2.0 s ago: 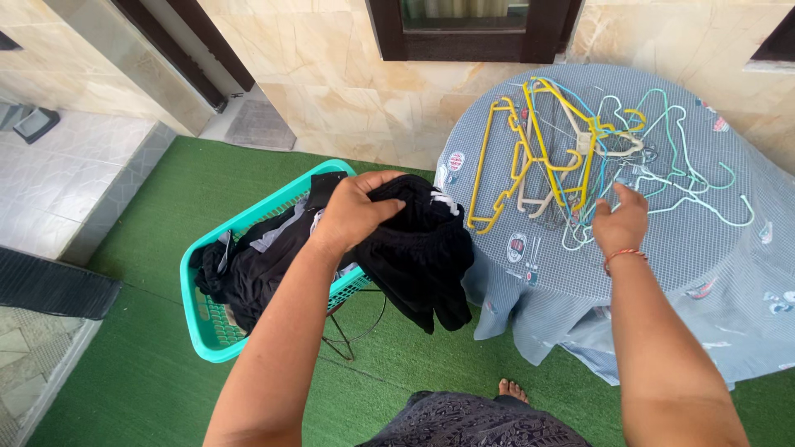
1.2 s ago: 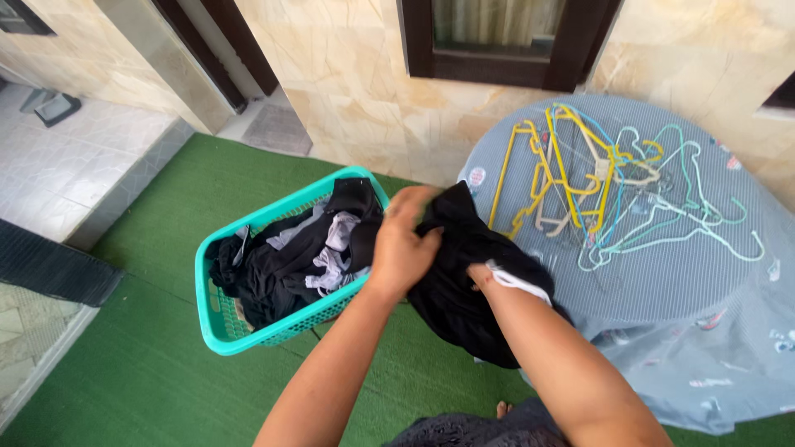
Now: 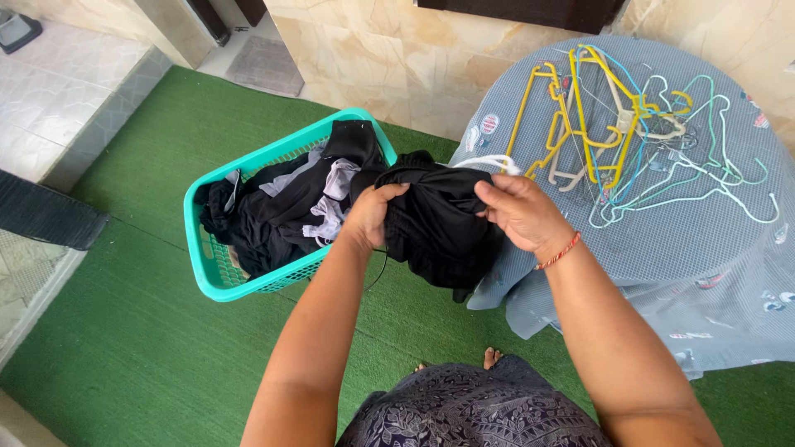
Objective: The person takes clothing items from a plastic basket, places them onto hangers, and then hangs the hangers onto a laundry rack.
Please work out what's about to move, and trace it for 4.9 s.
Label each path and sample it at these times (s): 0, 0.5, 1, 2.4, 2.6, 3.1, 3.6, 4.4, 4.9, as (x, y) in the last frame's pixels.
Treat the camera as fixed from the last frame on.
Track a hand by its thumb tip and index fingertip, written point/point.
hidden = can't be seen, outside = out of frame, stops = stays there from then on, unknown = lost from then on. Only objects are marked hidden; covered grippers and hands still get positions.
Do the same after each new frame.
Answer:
black shorts with white drawstring: (437, 223) (440, 232) (442, 247) (416, 237) (420, 221) (424, 229) (426, 228) (426, 255) (434, 246)
left hand: (411, 189)/(419, 186) (447, 205)/(447, 199) (434, 229)/(445, 208) (432, 243)/(408, 209) (416, 229)/(417, 205) (416, 234)/(420, 210) (415, 234)/(422, 208) (414, 233)/(433, 224) (392, 213)/(426, 208)
right hand: (480, 189)/(473, 193) (469, 215)/(457, 209) (451, 211)/(445, 200) (459, 178)/(446, 172) (454, 192)/(450, 168) (453, 222)/(450, 217) (462, 204)/(449, 197) (441, 251)/(439, 249) (451, 240)/(421, 213)

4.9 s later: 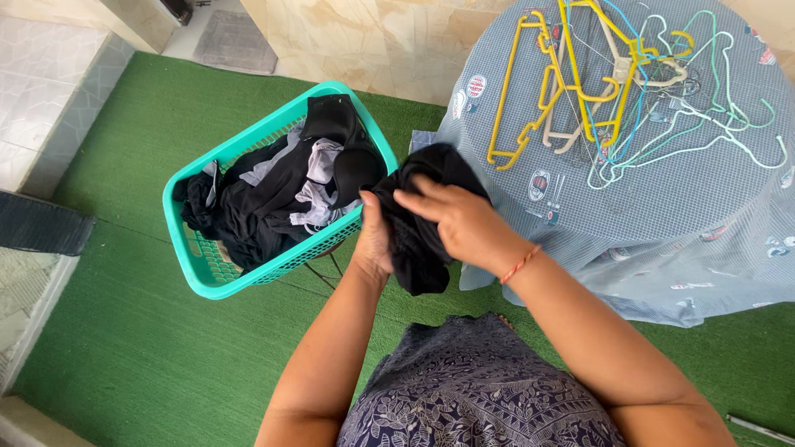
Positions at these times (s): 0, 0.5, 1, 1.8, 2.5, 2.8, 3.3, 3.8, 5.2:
black shorts with white drawstring: (422, 221) (416, 225) (420, 217) (424, 215) (404, 255) (381, 232) (409, 335) (468, 274) (424, 335)
left hand: (375, 191)/(412, 182) (398, 202)/(411, 194) (386, 212)/(410, 198) (388, 214)/(390, 193) (391, 221)/(384, 187) (362, 226)/(303, 199) (345, 279)/(330, 269) (392, 343)/(380, 328) (389, 374)/(370, 354)
right hand: (440, 214)/(405, 189) (443, 213)/(433, 202) (466, 186)/(464, 182) (496, 157)/(489, 151) (401, 227)/(402, 200) (371, 192)/(370, 176) (389, 312)/(366, 295) (520, 208)/(489, 188) (402, 335)/(393, 328)

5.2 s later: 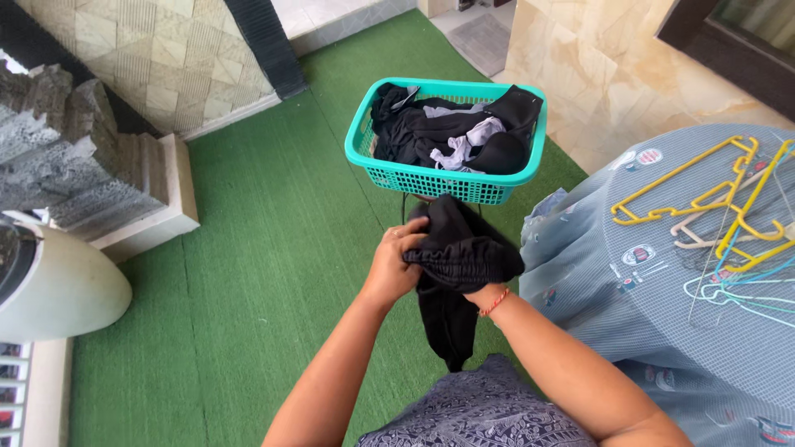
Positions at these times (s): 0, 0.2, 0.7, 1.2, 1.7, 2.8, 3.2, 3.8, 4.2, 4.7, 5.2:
black shorts with white drawstring: (457, 267) (467, 270) (480, 266) (488, 303) (479, 288) (491, 275) (462, 287) (457, 255) (415, 241) (406, 220) (437, 253)
left hand: (417, 260)/(420, 232) (436, 253)/(445, 238) (455, 270)/(460, 236) (477, 286)/(485, 257) (469, 283)/(478, 262) (501, 318)/(501, 300) (441, 248)/(431, 225) (326, 246)/(321, 247) (362, 207)/(392, 201) (401, 188)/(424, 182) (391, 252)/(395, 258)
right hand: (441, 260)/(439, 253) (468, 251)/(467, 244) (462, 257)/(465, 247) (457, 274)/(464, 259) (468, 282)/(470, 264) (489, 262)/(485, 249) (460, 263)/(450, 259) (751, 171)/(734, 159) (508, 229)/(517, 208) (419, 263)/(445, 214) (446, 197)/(431, 174)

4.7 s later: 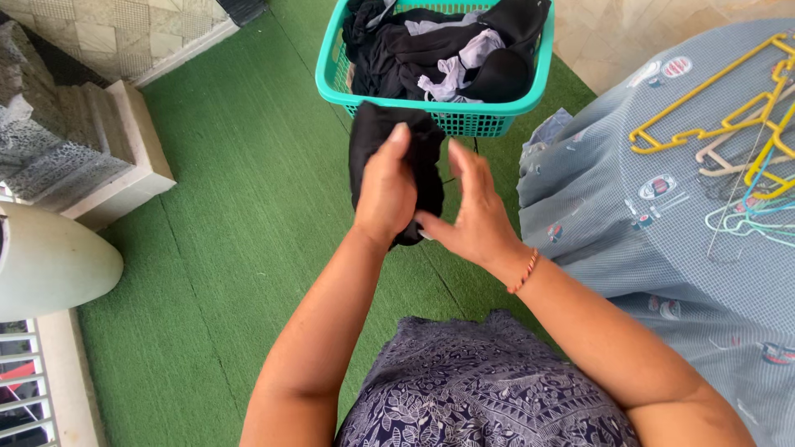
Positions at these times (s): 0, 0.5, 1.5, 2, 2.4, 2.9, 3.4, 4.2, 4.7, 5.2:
black shorts with white drawstring: (404, 171) (442, 207) (496, 179) (486, 171) (506, 176) (487, 195) (593, 189) (624, 150) (582, 153) (575, 156)
thin silver wire hanger: (740, 184) (740, 184) (740, 184) (740, 184) (740, 184) (740, 184) (740, 184) (754, 179) (790, 181) (692, 79)
left hand: (396, 132)/(422, 122) (386, 206)/(391, 211) (428, 160)/(469, 161) (362, 125)/(369, 113) (413, 143)/(449, 132) (404, 148)/(424, 138) (562, 131)/(600, 103) (605, 88)/(642, 61) (612, 79)/(655, 54) (615, 44)/(680, 24)
right hand: (422, 220)/(450, 161) (450, 139)/(430, 112) (548, 106)/(532, 81) (645, 130)/(628, 121) (641, 130)/(633, 126) (620, 182)/(599, 171) (719, 197)/(724, 195) (750, 197)/(746, 189) outside outside

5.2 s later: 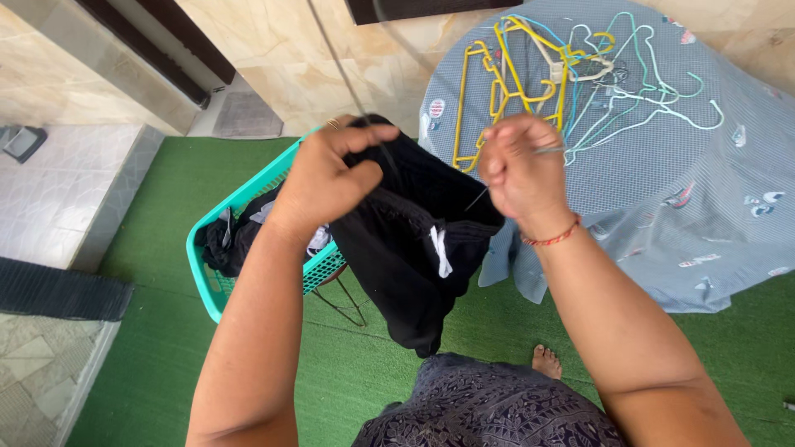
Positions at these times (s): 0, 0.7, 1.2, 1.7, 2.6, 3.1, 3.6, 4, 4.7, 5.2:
black shorts with white drawstring: (412, 242) (479, 261) (594, 282) outside outside outside hidden hidden hidden hidden
thin silver wire hanger: (429, 143) (482, 223) (666, 246) outside hidden hidden hidden hidden hidden hidden
left hand: (366, 172)/(389, 135) (354, 202)/(370, 200) (570, 174)/(562, 165) outside outside unknown
right hand: (519, 131)/(507, 138) (490, 217)/(518, 236) (652, 243)/(663, 270) outside unknown

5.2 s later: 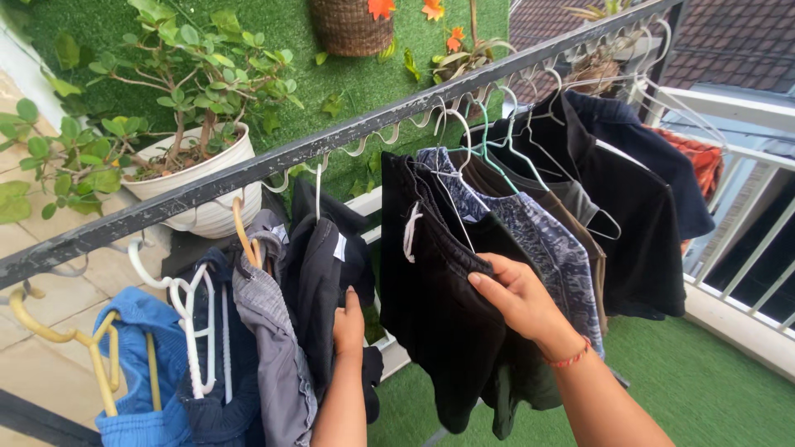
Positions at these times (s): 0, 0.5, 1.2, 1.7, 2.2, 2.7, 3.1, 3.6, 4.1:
black shorts with white drawstring: (445, 304) (450, 293) (435, 265) (450, 277) (410, 256) (400, 331) (378, 348) (415, 333) (479, 312)
thin silver wire hanger: (441, 180) (424, 179) (419, 181) (428, 186) (376, 242) stops
left hand: (352, 286)/(345, 299) (369, 296)/(335, 288) (425, 324)/(393, 284) (436, 328)/(408, 285) (447, 334)/(419, 286) (444, 400)/(410, 349) (405, 443)/(408, 431) outside outside
right hand: (474, 279)/(460, 265) (491, 258)/(470, 251) (436, 397)/(420, 402) (407, 405)/(388, 396) (461, 289)/(460, 263) (485, 338)/(488, 301) (505, 386)/(506, 382) (565, 396)/(565, 399) (524, 430)/(539, 417)

